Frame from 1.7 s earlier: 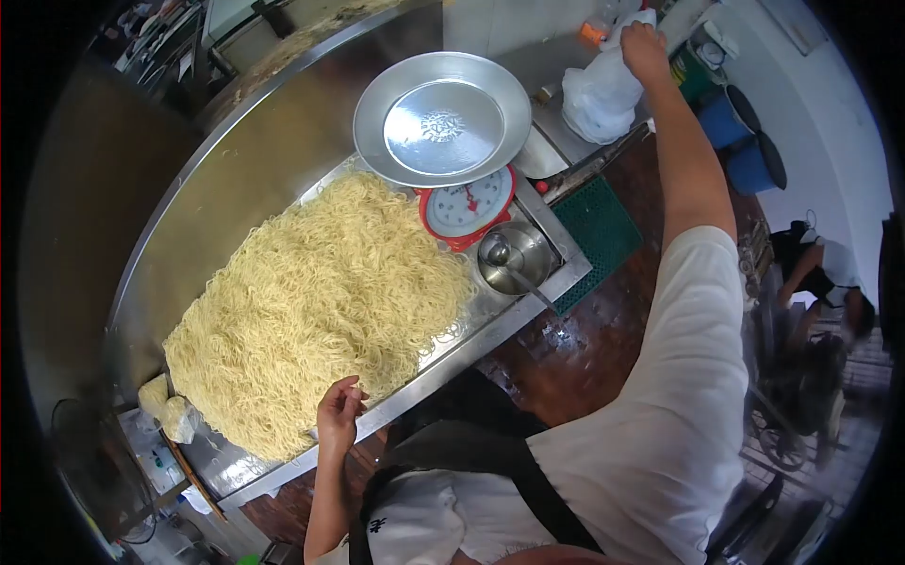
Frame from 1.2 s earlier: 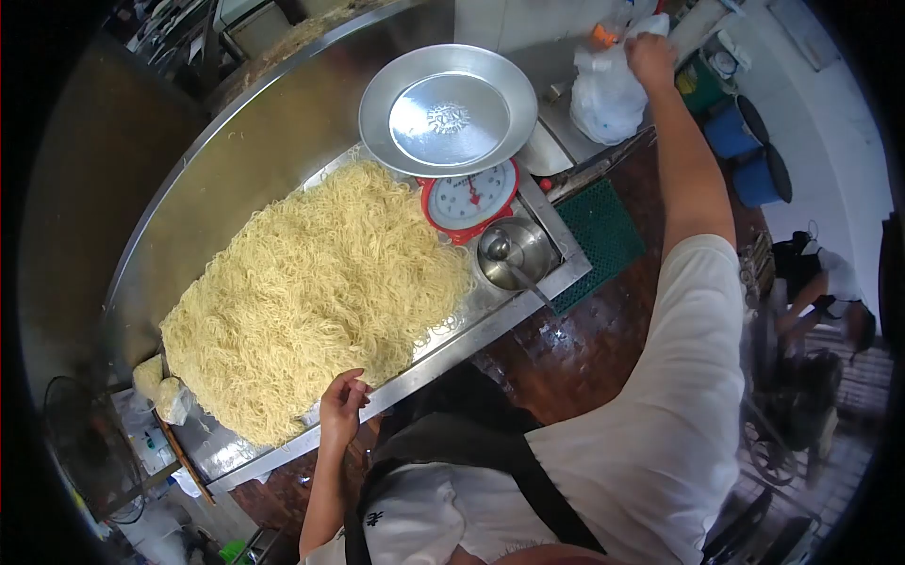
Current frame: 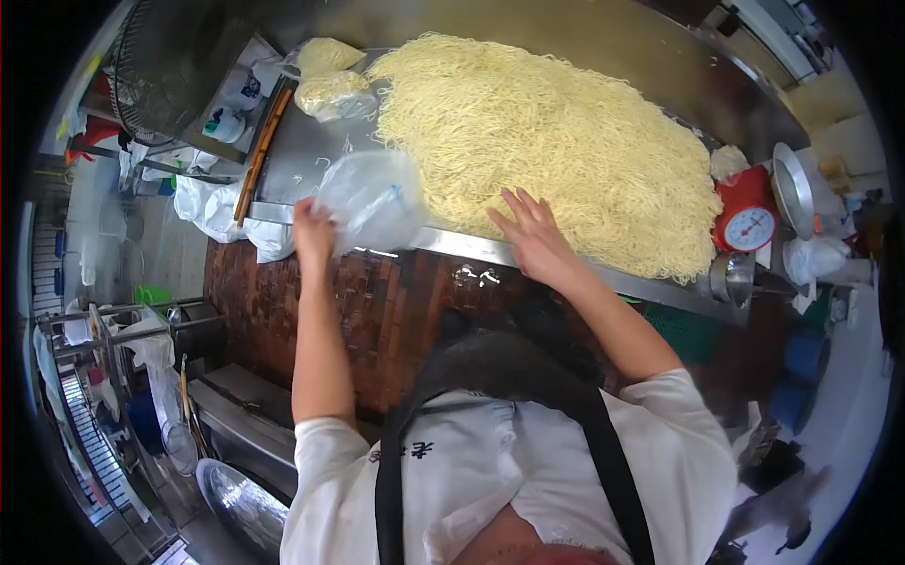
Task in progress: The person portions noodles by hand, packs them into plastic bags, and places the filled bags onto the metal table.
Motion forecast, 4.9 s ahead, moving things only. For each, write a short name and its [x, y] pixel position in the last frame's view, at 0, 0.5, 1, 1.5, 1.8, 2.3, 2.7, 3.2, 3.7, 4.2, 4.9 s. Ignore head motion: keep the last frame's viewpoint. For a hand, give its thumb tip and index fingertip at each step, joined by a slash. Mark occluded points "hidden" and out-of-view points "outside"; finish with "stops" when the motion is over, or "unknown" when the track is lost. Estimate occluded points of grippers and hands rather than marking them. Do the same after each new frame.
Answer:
clear plastic bag: [371, 201] [348, 269] [321, 86] [325, 121] [349, 139] [326, 146] [334, 139] [294, 144] [307, 137] [307, 133] [332, 150]
handful of yellow noodles: hidden [402, 140] [343, 13] [323, 121] [347, 139] [325, 147] [334, 141] [322, 136] [310, 135] [303, 131] [332, 144]
left hand: [328, 209]/[325, 201] [305, 257]/[302, 258] [275, 67]/[270, 80] [325, 163]/[327, 152] [336, 168]/[335, 161] [340, 165]/[337, 165] [343, 148]/[337, 134] [288, 130]/[296, 110] [309, 161]/[315, 143] [331, 125]/[334, 129] [352, 153]/[357, 141]
right hand: [520, 239]/[494, 213] [414, 140]/[403, 124] outside [333, 134]/[339, 112] [376, 165]/[372, 150] [357, 152]/[358, 146] [363, 153]/[353, 132] [444, 111]/[434, 91] [513, 86]/[504, 73] [316, 128]/[313, 126] [378, 153]/[372, 124]

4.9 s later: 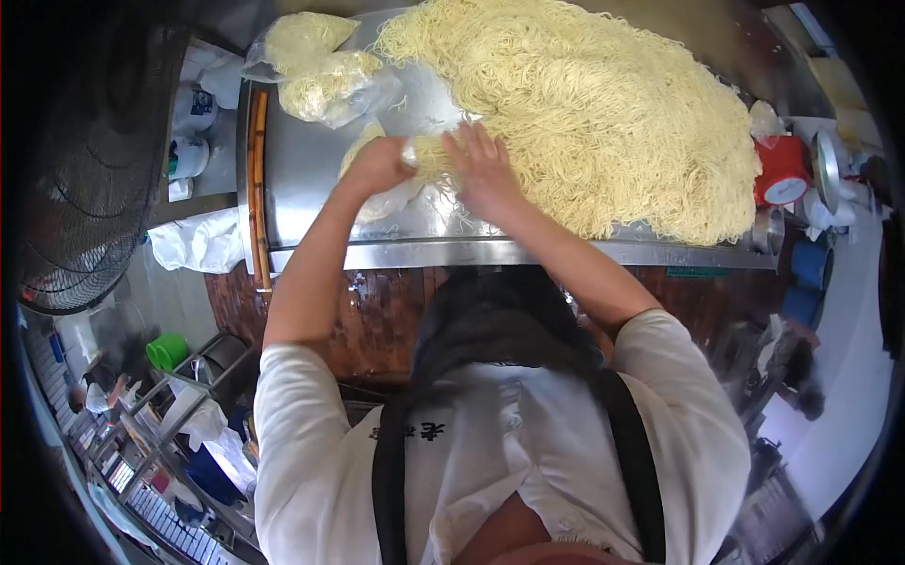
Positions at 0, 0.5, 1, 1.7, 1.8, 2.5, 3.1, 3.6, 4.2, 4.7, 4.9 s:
clear plastic bag: [379, 172] [401, 199] [392, 181] [396, 184] [403, 186] [397, 199] [847, 240] [846, 202] [855, 232] [852, 228] [850, 224]
handful of yellow noodles: [376, 164] [401, 190] [387, 178] [393, 185] [403, 189] [396, 204] [843, 239] [844, 202] [853, 232] [851, 227] [848, 224]
left hand: [411, 173]/[409, 152] [394, 192]/[388, 169] [367, 226]/[361, 220] [340, 159]/[347, 153] [385, 168]/[387, 161] [360, 186]/[348, 172] [865, 194]/[856, 180] [850, 163]/[844, 153] [872, 202]/[864, 190] [868, 203]/[857, 193] [866, 196]/[854, 186]
right hand: [460, 173]/[445, 136] [552, 78]/[549, 67] [480, 150]/[472, 120] [430, 190]/[439, 165] [420, 193]/[426, 174] [430, 165]/[414, 147] unknown

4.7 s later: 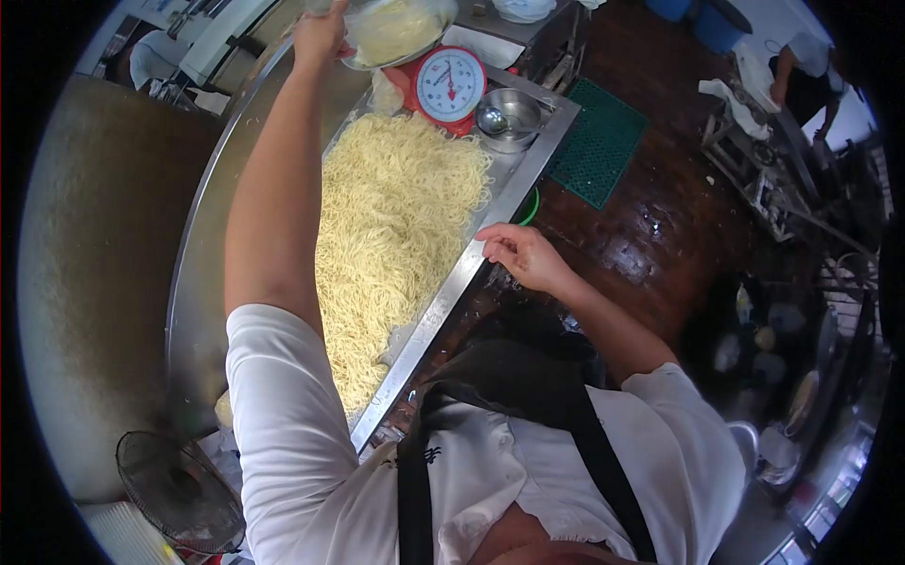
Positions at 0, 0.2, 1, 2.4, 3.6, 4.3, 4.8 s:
clear plastic bag: [393, 28] [392, 31] [265, 384] [284, 437] [284, 437] [277, 441] [265, 458]
clear plastic bag: hidden hidden hidden hidden [339, 437] [385, 500] [371, 488]
handful of yellow noodles: [394, 31] [395, 34] [277, 384] [284, 438] [284, 438] [274, 444] [263, 458]
left hand: outside/[338, 26] [334, 4]/[334, 31] [183, 379]/[191, 373] [431, 218]/[424, 210] [327, 449]/[322, 444] [375, 510]/[368, 511] [364, 497]/[356, 496]
right hand: [492, 248]/[480, 239] [477, 255]/[468, 248] [397, 288]/[393, 284] outside [332, 426]/[308, 419] [284, 449]/[285, 432] [249, 371]/[234, 369]

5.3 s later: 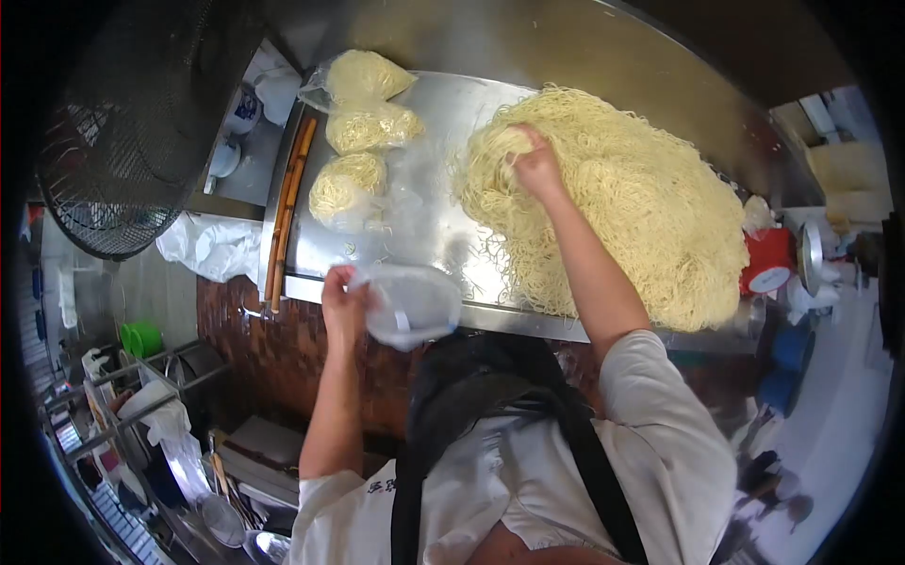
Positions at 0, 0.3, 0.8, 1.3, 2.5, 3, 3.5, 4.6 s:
clear plastic bag: [410, 304] [426, 116] [457, 157] [455, 175] [470, 240] [453, 232] [430, 214] [475, 261]
handful of yellow noodles: [502, 153] [629, 73] [452, 163] [450, 175] [474, 244] [456, 235] [427, 217] [471, 264]
left hand: [364, 279]/[356, 273] [376, 77]/[359, 81] [447, 222]/[451, 208] [448, 213]/[447, 206] [473, 226]/[463, 200] [445, 224]/[460, 203] [449, 221]/[449, 210] [478, 245]/[471, 220]

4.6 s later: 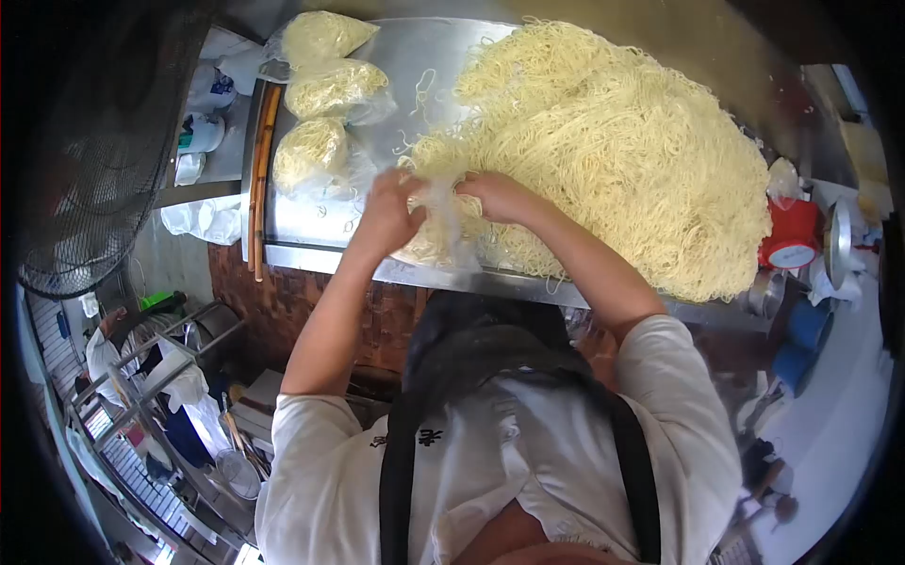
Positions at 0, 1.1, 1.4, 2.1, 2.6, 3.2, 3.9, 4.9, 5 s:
clear plastic bag: [436, 223] [388, 184] [394, 173] [399, 188] [404, 207] [404, 244] [409, 203] [415, 214] [423, 220]
handful of yellow noodles: [431, 226] [394, 175] [395, 171] [408, 179] [401, 207] [408, 233] [412, 200] [419, 208] [425, 220]
left hand: [433, 208]/[425, 181] [377, 204]/[381, 175] [408, 208]/[400, 194] [361, 167]/[367, 163] [443, 195]/[433, 159] [389, 228]/[393, 204] [373, 203]/[371, 198] [378, 183]/[376, 174] [413, 206]/[402, 178]
right hand: [473, 206]/[454, 186] [614, 79]/[618, 69] [453, 169]/[437, 155] [454, 190]/[444, 171] [448, 195]/[448, 187] [447, 156]/[440, 148] [591, 102]/[588, 86] [453, 203]/[443, 186] [444, 199]/[434, 186]

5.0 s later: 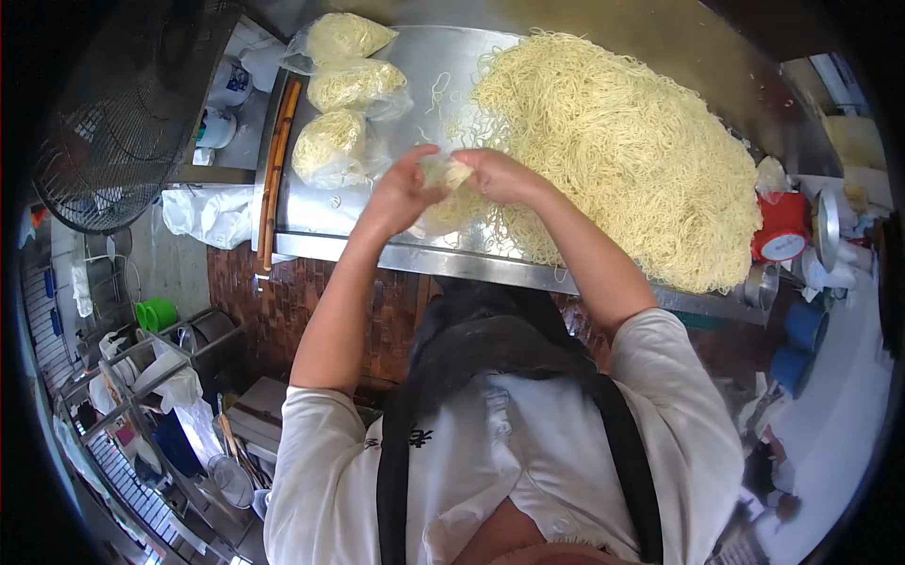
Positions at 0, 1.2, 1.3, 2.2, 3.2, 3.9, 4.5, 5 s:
clear plastic bag: [447, 195] [417, 210] [416, 208] [418, 206] [835, 278] [844, 258] [842, 257] [861, 292]
handful of yellow noodles: [448, 195] [420, 216] [416, 208] [420, 212] [826, 286] [844, 259] [842, 258] [853, 295]
left hand: [441, 178]/[429, 155] [372, 165]/[389, 170] [379, 170]/[395, 172] [380, 168]/[392, 174] [870, 247]/[867, 250] [863, 229]/[857, 221] [859, 246]/[855, 222] unknown
right hand: [466, 178]/[456, 167] [411, 196]/[420, 188] [412, 188]/[418, 181] [450, 192]/[461, 162] [851, 279]/[845, 275] [796, 321]/[799, 315] [780, 340]/[782, 333] [774, 313]/[773, 303]

